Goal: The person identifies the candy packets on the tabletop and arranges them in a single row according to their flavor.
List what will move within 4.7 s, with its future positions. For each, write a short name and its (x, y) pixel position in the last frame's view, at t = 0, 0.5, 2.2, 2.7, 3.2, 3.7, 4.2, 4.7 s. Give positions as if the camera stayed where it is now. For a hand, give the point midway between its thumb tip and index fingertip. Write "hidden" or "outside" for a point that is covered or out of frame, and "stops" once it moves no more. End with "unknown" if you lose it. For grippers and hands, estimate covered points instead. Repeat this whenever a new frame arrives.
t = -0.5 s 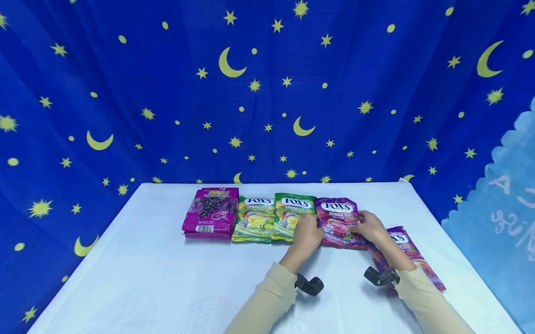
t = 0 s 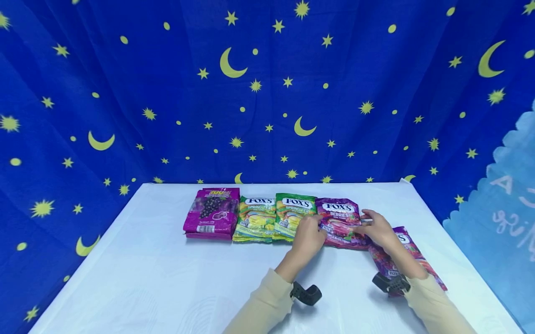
purple Fox's Berries candy packet: (410, 258) (398, 263) (403, 282) (393, 278) (368, 262) (336, 242) (318, 238) (319, 239)
left hand: (322, 225) (359, 263) (377, 273) (372, 267) (350, 254) (314, 235) (295, 233) (295, 234)
right hand: (357, 220) (388, 229) unknown

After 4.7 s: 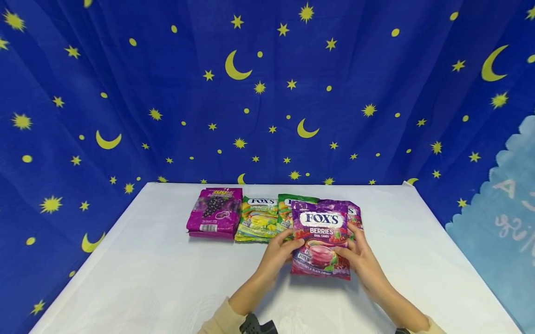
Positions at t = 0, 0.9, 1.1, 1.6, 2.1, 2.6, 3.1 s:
purple Fox's Berries candy packet: (320, 239) (353, 242) (359, 240) (373, 232) (385, 229) stops
left hand: (297, 234) (331, 237) (337, 238) (348, 232) (360, 229) (365, 230) (341, 223)
right hand: (339, 234) (369, 236) (377, 234) (390, 229) (401, 226) (402, 227) (403, 217)

